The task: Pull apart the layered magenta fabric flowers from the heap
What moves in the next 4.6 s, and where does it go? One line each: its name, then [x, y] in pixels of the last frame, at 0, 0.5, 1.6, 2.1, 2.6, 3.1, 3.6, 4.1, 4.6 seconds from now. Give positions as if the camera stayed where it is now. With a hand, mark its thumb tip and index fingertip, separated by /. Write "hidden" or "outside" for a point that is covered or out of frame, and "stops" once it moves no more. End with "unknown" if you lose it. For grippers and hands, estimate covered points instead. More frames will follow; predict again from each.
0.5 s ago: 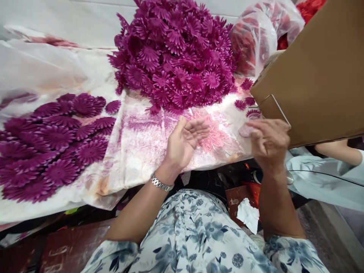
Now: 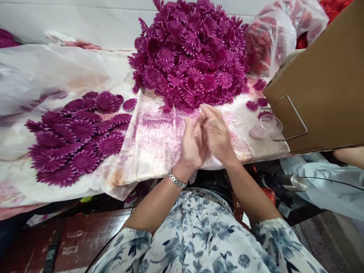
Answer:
stack of magenta fabric flowers: hidden [197, 137] [180, 141] hidden hidden hidden hidden [188, 133] [193, 137]
left hand: [183, 114]/[211, 109] [166, 103]/[177, 88] [181, 127]/[186, 131] [176, 114]/[170, 100] [179, 109]/[184, 97] [184, 115]/[193, 102] [200, 126]/[201, 116] [189, 137]/[186, 131] [190, 140]/[188, 142]
right hand: [211, 124]/[199, 110] [175, 147]/[170, 112] [187, 146]/[182, 138] [186, 134]/[179, 111] [199, 119]/[189, 103] [194, 109]/[189, 94] [203, 101]/[188, 96] [194, 134]/[193, 135] [194, 140]/[194, 137]

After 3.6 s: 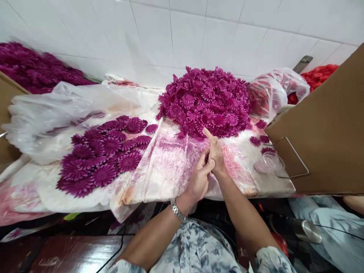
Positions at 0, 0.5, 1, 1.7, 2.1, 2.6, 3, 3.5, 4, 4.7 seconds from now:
stack of magenta fabric flowers: hidden [200, 160] [205, 165] [197, 169] [197, 167] [195, 167] [194, 169] [195, 171] stops
left hand: [212, 156]/[213, 148] [201, 164]/[199, 158] [201, 167]/[199, 168] [198, 168]/[198, 163] [203, 171]/[203, 165] [203, 170]/[203, 168] [199, 169]/[198, 166] [199, 167]/[201, 170] [198, 169]/[200, 173] [201, 169]/[201, 169]
right hand: [216, 137]/[202, 129] [205, 162]/[204, 162] [205, 167]/[205, 164] [204, 173]/[202, 168] [201, 168]/[202, 171] [203, 167]/[200, 171] [222, 146]/[219, 146] [196, 169]/[198, 171] [202, 166]/[204, 166] [225, 150]/[225, 153]

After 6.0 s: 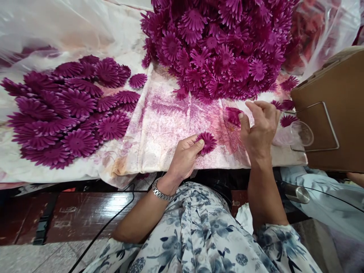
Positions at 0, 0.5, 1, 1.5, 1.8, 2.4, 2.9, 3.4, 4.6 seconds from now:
left hand: [212, 140]/[212, 140] [211, 141]/[211, 145] [210, 140]/[206, 145] [207, 139]/[206, 144] [211, 141]/[207, 147] [213, 145]/[211, 143] [213, 146]/[212, 144] [210, 142]/[211, 140] [211, 143]/[212, 143]
right hand: [237, 117]/[238, 111] [223, 125]/[221, 130] [201, 140]/[204, 144] [213, 133]/[216, 128] [206, 137]/[206, 144] [236, 118]/[233, 118] [204, 141]/[207, 146] [238, 118]/[241, 107] [207, 139]/[206, 144]

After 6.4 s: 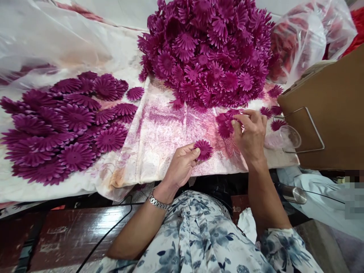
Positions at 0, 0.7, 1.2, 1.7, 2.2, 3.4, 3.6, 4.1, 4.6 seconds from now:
left hand: [208, 148]/[209, 148] [209, 149]/[207, 152] [208, 150]/[206, 155] [206, 146]/[204, 152] [207, 148]/[206, 155] [211, 150]/[209, 155] [212, 153]/[209, 159] [208, 149]/[207, 156] [209, 148]/[208, 153]
right hand: [232, 123]/[230, 120] [241, 123]/[239, 121] [206, 145]/[205, 150] [227, 135]/[225, 131] [208, 143]/[207, 149] [206, 150]/[208, 152] [209, 150]/[211, 152] [225, 139]/[224, 143] [239, 122]/[236, 121]

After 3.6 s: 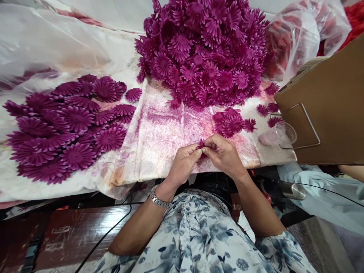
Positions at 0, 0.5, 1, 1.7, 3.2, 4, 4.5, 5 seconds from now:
left hand: [207, 150]/[205, 156] [203, 147]/[203, 153] [204, 145]/[204, 150] [208, 153]/[205, 161] [203, 150]/[199, 162] [201, 146]/[195, 158] [204, 150]/[199, 161] [201, 147]/[194, 160]
right hand: [205, 147]/[207, 150] [220, 136]/[220, 141] [234, 120]/[232, 119] [207, 149]/[212, 153] [203, 151]/[208, 149] [235, 129]/[235, 124] [209, 144]/[206, 149] [218, 140]/[218, 133]

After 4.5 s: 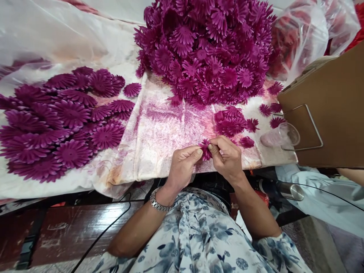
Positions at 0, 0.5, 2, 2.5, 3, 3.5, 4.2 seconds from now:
stack of magenta fabric flowers: [205, 149] [200, 147] [202, 146] [194, 148] [190, 157] [191, 155] [188, 155]
left hand: [206, 150]/[200, 161] [203, 147]/[195, 160] [199, 148]/[203, 148] [198, 150]/[196, 153] [194, 146]/[186, 162] [200, 157]/[195, 157] [194, 150]/[187, 160]
right hand: [210, 144]/[207, 149] [220, 140]/[221, 133] [203, 147]/[206, 142] [204, 151]/[202, 147] [204, 151]/[202, 145] [202, 148]/[202, 152] [217, 137]/[211, 133]

